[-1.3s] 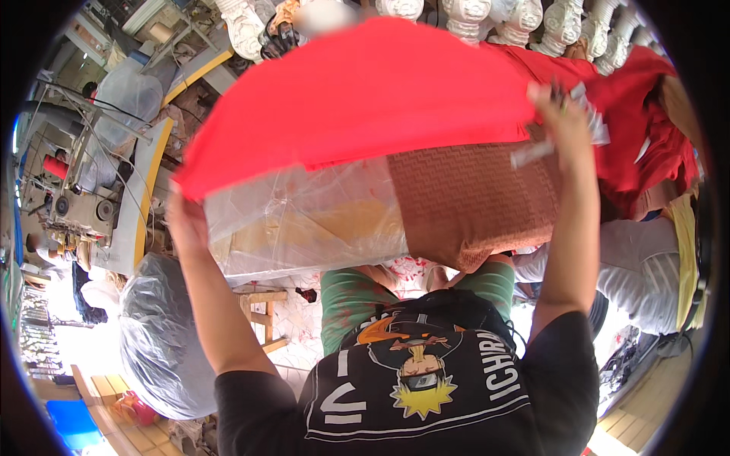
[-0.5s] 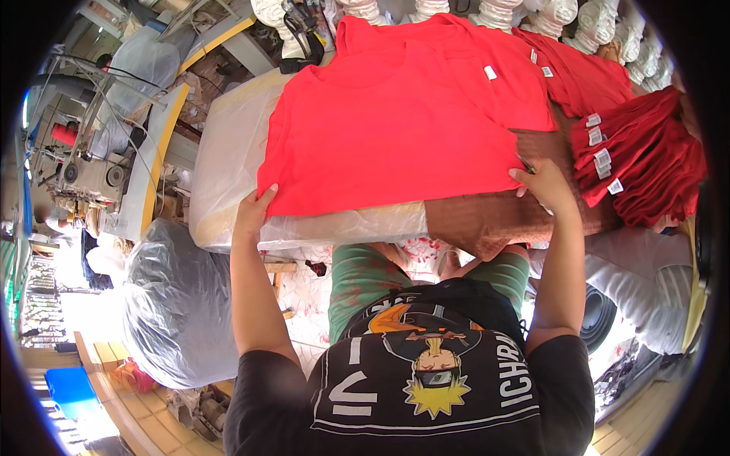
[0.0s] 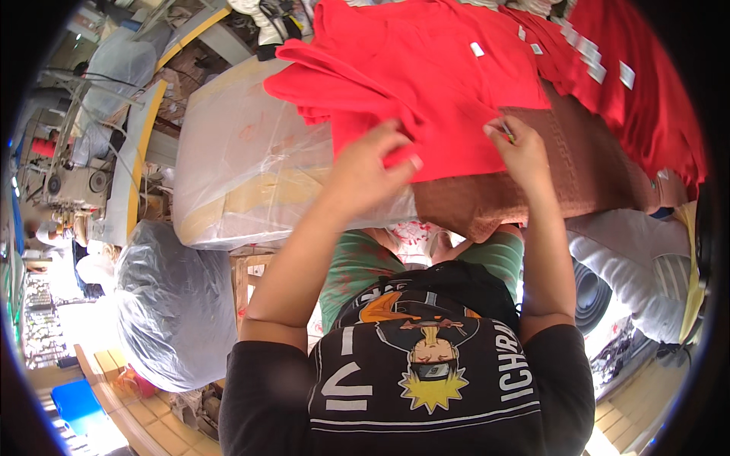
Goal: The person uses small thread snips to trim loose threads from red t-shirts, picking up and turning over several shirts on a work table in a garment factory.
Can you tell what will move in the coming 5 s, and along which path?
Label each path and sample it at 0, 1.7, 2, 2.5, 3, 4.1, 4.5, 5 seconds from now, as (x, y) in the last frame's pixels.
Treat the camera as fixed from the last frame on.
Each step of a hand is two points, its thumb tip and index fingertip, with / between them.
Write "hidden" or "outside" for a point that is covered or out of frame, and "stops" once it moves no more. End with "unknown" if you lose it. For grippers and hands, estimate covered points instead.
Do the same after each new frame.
red t-shirt: (399, 108) (409, 107) (408, 107) (408, 108) (389, 128) (334, 15) outside (375, 109)
small thread snips: (506, 132) (467, 149) (470, 148) (450, 162) (527, 139) hidden hidden (527, 125)
left hand: (411, 160)/(400, 142) (439, 165)/(430, 148) (430, 162)/(424, 149) (427, 162)/(421, 149) (240, 148)/(236, 147) (74, 106)/(82, 86) (88, 61)/(98, 57) (246, 173)/(248, 174)
right hand: (490, 128)/(494, 127) (446, 156)/(441, 157) (458, 150)/(463, 139) (445, 170)/(446, 152) (514, 140)/(524, 135) unknown

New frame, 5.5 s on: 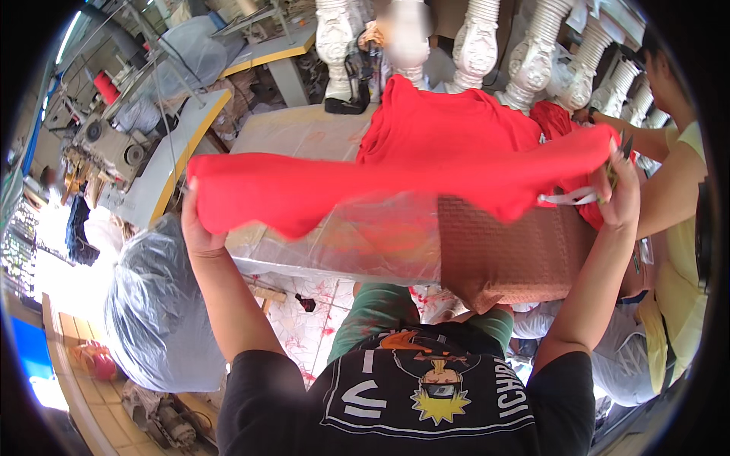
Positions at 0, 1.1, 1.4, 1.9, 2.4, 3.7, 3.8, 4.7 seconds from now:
red t-shirt: (399, 180) (267, 178) (270, 177) (284, 182) stops
red t-shirt: (445, 131) (445, 131) (445, 131) (464, 148) (486, 159) (453, 209) (453, 209) (429, 208)
small thread snips: (617, 163) (504, 142) (510, 208) (501, 219) (541, 217) hidden hidden (540, 184)
left hand: (203, 181)/(219, 164) (271, 257)/(266, 262) (260, 246)/(245, 247) (369, 160)/(354, 150) (330, 112)/(317, 125) (430, 222)/(431, 215) (439, 223)/(441, 217) (458, 254)/(455, 245)
right hand: (614, 137)/(601, 154) (502, 145)/(497, 138) (503, 208)/(501, 203) (494, 214)/(495, 213) (536, 207)/(530, 205) (522, 293)/(509, 283) (567, 396)/(545, 392) (529, 184)/(526, 180)

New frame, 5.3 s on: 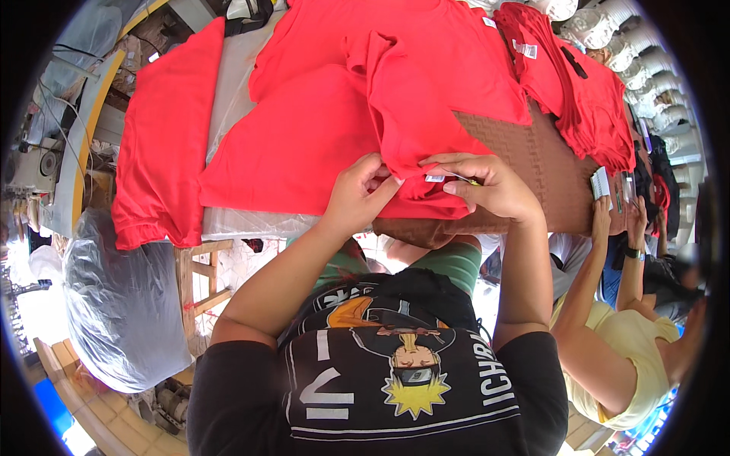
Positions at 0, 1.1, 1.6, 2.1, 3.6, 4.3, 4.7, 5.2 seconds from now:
red t-shirt: (336, 137) (353, 131) (356, 129) (355, 130) (338, 136) (364, 132) (371, 164) (385, 106)
small thread snips: (462, 178) (491, 164) (500, 174) (494, 188) hidden (476, 117) (557, 133) (606, 149)
left hand: (399, 175)/(399, 167) (397, 148)/(406, 146) (403, 160)/(400, 161) (411, 172)/(406, 161) (427, 179)/(426, 140) (391, 45)/(383, 17) (437, 122)/(451, 72) (283, 3)/outside
right hand: (448, 191)/(429, 173) (474, 154)/(464, 165) (472, 170)/(470, 183) (474, 194)/(485, 168) (492, 147)/(493, 130) (447, 113)/(432, 113) (534, 111)/(524, 119) (617, 126)/(608, 129)

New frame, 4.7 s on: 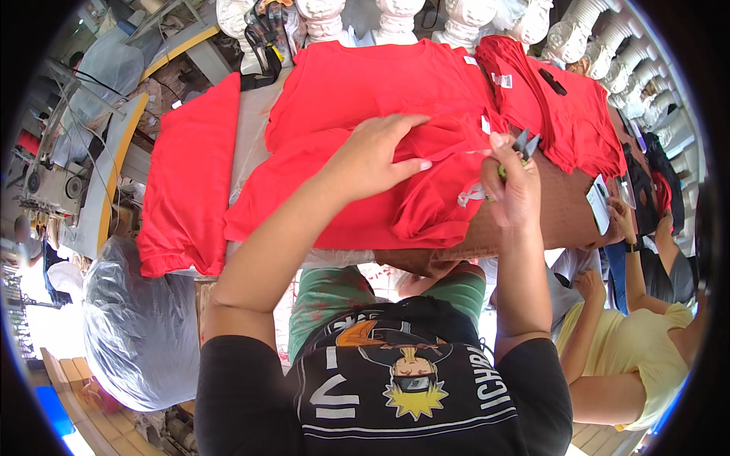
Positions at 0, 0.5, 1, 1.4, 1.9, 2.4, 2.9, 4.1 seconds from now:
red t-shirt: (365, 199) (370, 152) (381, 194) (377, 189) (375, 182) (381, 184) (376, 177) (378, 199)
small thread snips: (520, 152) (575, 155) (544, 186) (448, 226) (485, 198) (505, 183) (495, 189) hidden
left hand: (419, 161)/(426, 116) (288, 72)/(275, 60) (359, 217)/(354, 205) (325, 230)/(308, 221) (314, 145)/(322, 125) (391, 207)/(392, 163) (431, 210)/(417, 166) (328, 203)/(329, 183)
right hand: (497, 137)/(490, 146) (581, 131)/(573, 136) (516, 178)/(520, 166) (432, 229)/(426, 203) (453, 190)/(458, 188) (479, 168)/(480, 171) (464, 178)/(472, 186) (476, 178)/(476, 154)

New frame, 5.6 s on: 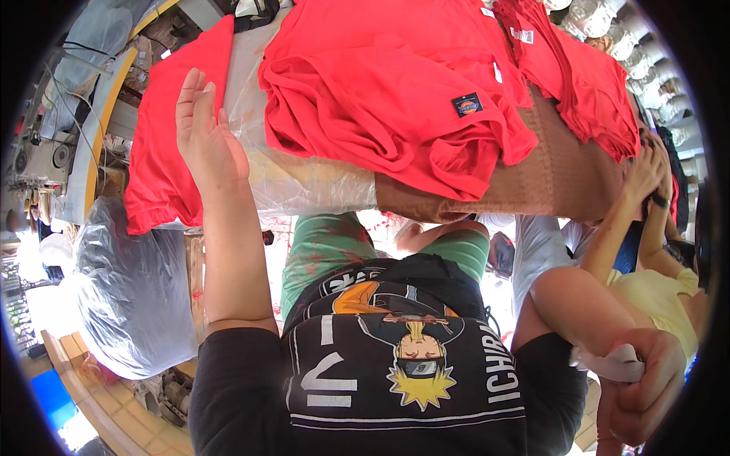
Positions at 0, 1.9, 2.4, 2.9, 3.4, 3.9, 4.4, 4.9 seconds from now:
red t-shirt: (388, 114) (414, 115) (410, 86) (377, 77) (438, 39) (399, 63) (400, 83) (392, 107)
small thread snips: hidden (546, 139) (582, 101) (485, 122) (526, 122) (511, 138) (570, 117) (548, 137)
left hand: (206, 86)/(193, 71) (337, 112)/(335, 97) (320, 5)/outside (437, 108)/(436, 96) outside (397, 130)/(400, 104) (229, 13)/outside (291, 141)/(268, 122)

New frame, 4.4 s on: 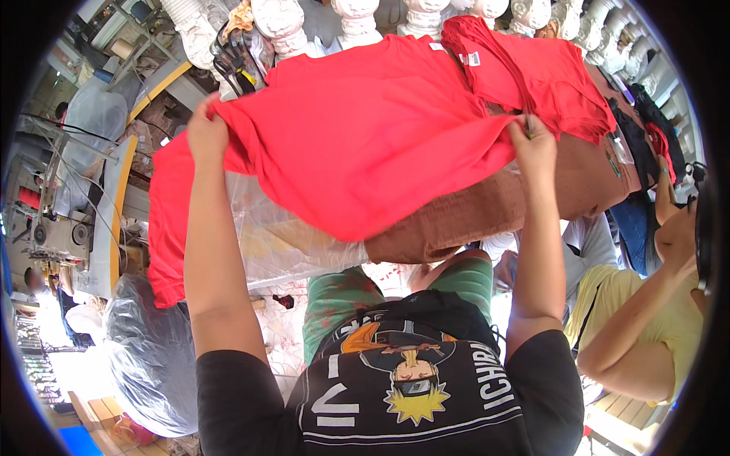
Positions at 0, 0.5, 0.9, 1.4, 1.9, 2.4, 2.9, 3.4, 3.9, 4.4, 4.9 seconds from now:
red t-shirt: (365, 148) (365, 169) (372, 163) (366, 159) (360, 161) (360, 166) (363, 170) stops
small thread snips: (527, 125) (513, 153) (539, 143) (397, 199) (505, 133) (509, 138) (482, 129) (416, 231) (411, 232) (414, 234) (418, 250)
left hand: (214, 108)/(209, 95) (289, 215)/(266, 200) (256, 162)/(238, 156) (356, 212)/(355, 196) (305, 198)/(310, 182) (336, 205)/(343, 199) (399, 218)/(395, 212) (377, 218)/(377, 205) (377, 223)/(377, 206) (377, 224)/(378, 207) (364, 213)/(374, 201)
right hand: (511, 123)/(513, 123) (497, 151)/(500, 154) (531, 137)/(535, 128) (396, 200)/(392, 180) (480, 124)/(479, 129) (489, 129)/(487, 135) (465, 128)/(476, 115) (411, 238)/(407, 217) (409, 241)/(405, 219) (411, 240)/(408, 220) (403, 252)/(397, 230)

